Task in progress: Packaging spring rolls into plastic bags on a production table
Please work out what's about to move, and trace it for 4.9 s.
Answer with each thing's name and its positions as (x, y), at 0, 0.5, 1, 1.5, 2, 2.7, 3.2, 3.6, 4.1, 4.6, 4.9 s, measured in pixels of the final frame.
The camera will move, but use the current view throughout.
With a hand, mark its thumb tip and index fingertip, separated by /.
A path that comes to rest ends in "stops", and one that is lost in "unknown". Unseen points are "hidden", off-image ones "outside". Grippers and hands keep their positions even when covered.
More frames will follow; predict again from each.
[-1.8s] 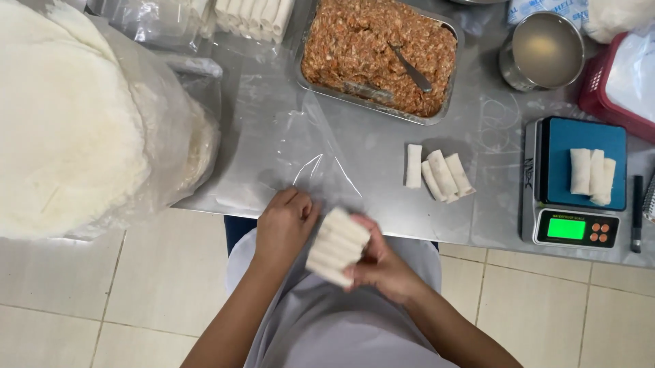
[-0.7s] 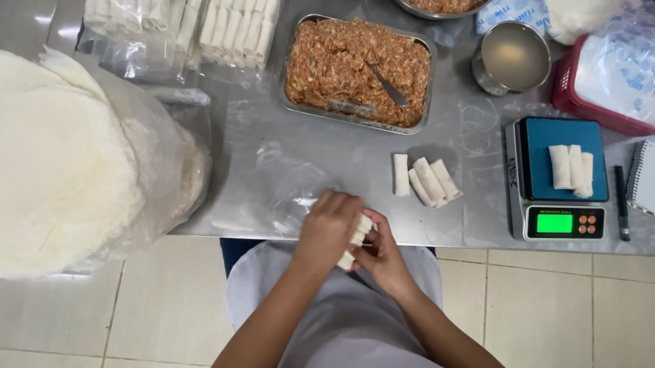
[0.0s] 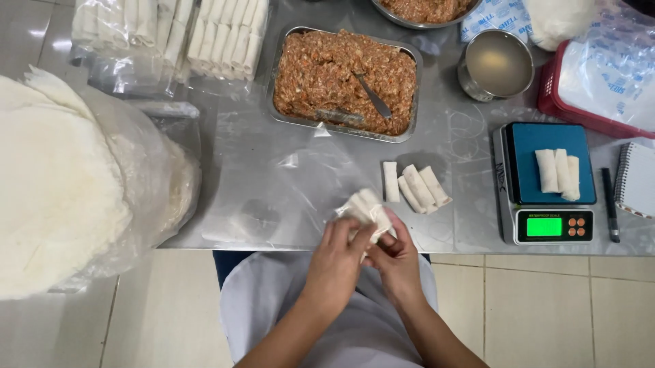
clear plastic bag: (325, 182) (324, 195) (328, 194) (309, 214) stops
bunch of white spring rolls: (366, 215) (344, 220) (337, 212) (298, 199) (278, 185) (284, 195) stops
white spring roll: (390, 181) (390, 181) (390, 181) (390, 181) (390, 181) (387, 194) (411, 179) (425, 211) (448, 245) (428, 228) (431, 227)
white spring roll: (435, 186) (435, 186) (435, 186) (435, 186) (435, 186) (433, 185) (440, 174) (444, 214) (458, 251) (440, 235) (442, 233)
white spring roll: (419, 186) (419, 186) (419, 186) (419, 186) (419, 186) (419, 186) (419, 186) (419, 186) (419, 186) (422, 194) (423, 215)
left hand: (364, 253)/(378, 231) (371, 255)/(381, 241) (359, 260)/(362, 242) (352, 258)/(365, 235) (332, 207)/(332, 191) (381, 190)/(384, 178) (409, 179)/(409, 159) (426, 219)/(423, 188) (429, 236)/(445, 214) (411, 201)/(417, 189) (408, 227)/(420, 207)
right hand: (362, 250)/(379, 211) (359, 252)/(367, 212) (352, 247)/(367, 209) (334, 227)/(331, 195) (368, 240)/(359, 241) (430, 192)/(433, 174) (436, 179)/(432, 164) (452, 206)/(435, 188) (441, 238)/(430, 213) (424, 214)/(419, 201) (425, 211)/(422, 200)

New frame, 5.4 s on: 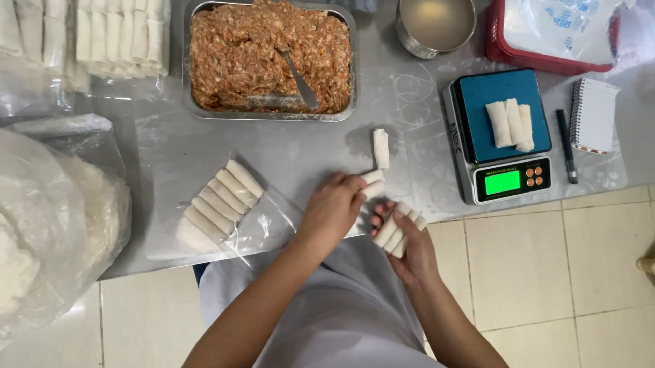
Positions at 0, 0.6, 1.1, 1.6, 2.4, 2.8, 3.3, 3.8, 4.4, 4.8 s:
white spring roll: (400, 232) (402, 235) (404, 238) (419, 245) (405, 223) (433, 230) (405, 230) (385, 270) (326, 212) hidden
white spring roll: (409, 238) (411, 243) (414, 246) (430, 248) (413, 230) (443, 238) (412, 238) (389, 284) (332, 218) hidden
white spring roll: (391, 225) (394, 229) (394, 232) (406, 239) (396, 218) (425, 225) (394, 226) (366, 269) (309, 220) hidden
white spring roll: (370, 190) (373, 203) (365, 210) (391, 227) (388, 208) (417, 219) (387, 218) (360, 257) (303, 217) hidden
white spring roll: (370, 178) (370, 178) (370, 178) (370, 178) (378, 195) (409, 214) (375, 214) (337, 261) (280, 232) hidden
white spring roll: (381, 148) (381, 148) (381, 148) (381, 148) (381, 148) (380, 141) (336, 190) (327, 252) (273, 229) hidden
left hand: (358, 195)/(360, 187) (365, 218)/(368, 193) (365, 228)/(362, 196) (378, 239)/(387, 215) (375, 204)/(381, 181) (386, 174)/(402, 163) (333, 173)/(353, 169) (340, 270)/(330, 206) (296, 250)/(261, 183) (292, 280)/(286, 243)
right hand: (395, 210)/(387, 200) (398, 218)/(392, 209) (396, 221)/(390, 204) (398, 236)/(399, 210) (396, 204)/(395, 190) (421, 214)/(424, 202) (392, 208)/(391, 200) (352, 262)/(358, 221) (318, 240)/(373, 197) (351, 267)/(365, 210)

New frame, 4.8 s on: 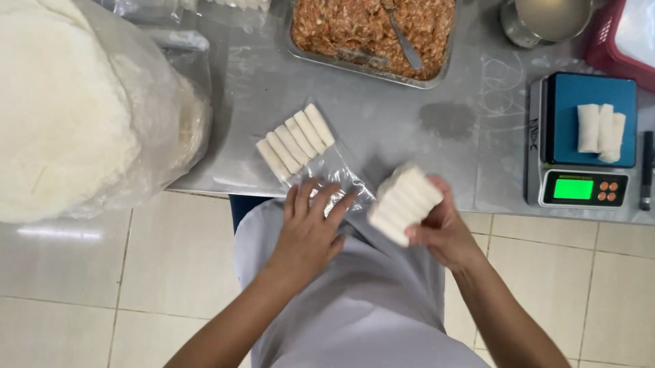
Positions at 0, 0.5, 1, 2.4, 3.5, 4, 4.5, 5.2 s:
clear plastic bag: (315, 167) (316, 166) (315, 162) (343, 176) (314, 137) (313, 142) (308, 143) (281, 152)
bunch of white spring rolls: (295, 141) (295, 141) (295, 141) (319, 162) (307, 110) (306, 110) (300, 112) (287, 123)
left hand: (348, 228)/(353, 190) (325, 223)/(340, 198) (325, 220)/(342, 199) (316, 165)/(317, 141) (342, 176)/(341, 159) (299, 193)/(295, 168) (302, 208)/(301, 181) (271, 182)/(284, 209)
right hand: (406, 230)/(432, 180) (379, 244)/(379, 198) (382, 235)/(377, 203) (379, 197)/(390, 154) (358, 187)/(364, 180) (332, 182)/(321, 151) (310, 190)/(306, 146) (365, 186)/(356, 178)

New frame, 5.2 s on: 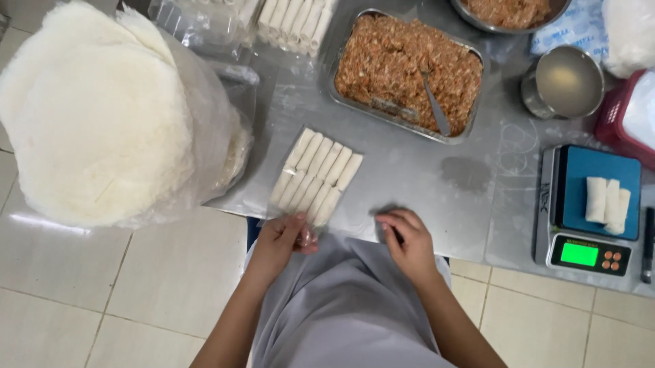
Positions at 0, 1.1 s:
clear plastic bag: (314, 184) outside
bunch of white spring rolls: (324, 159) outside
left hand: (300, 210)/(307, 237) (263, 181)/(255, 159)

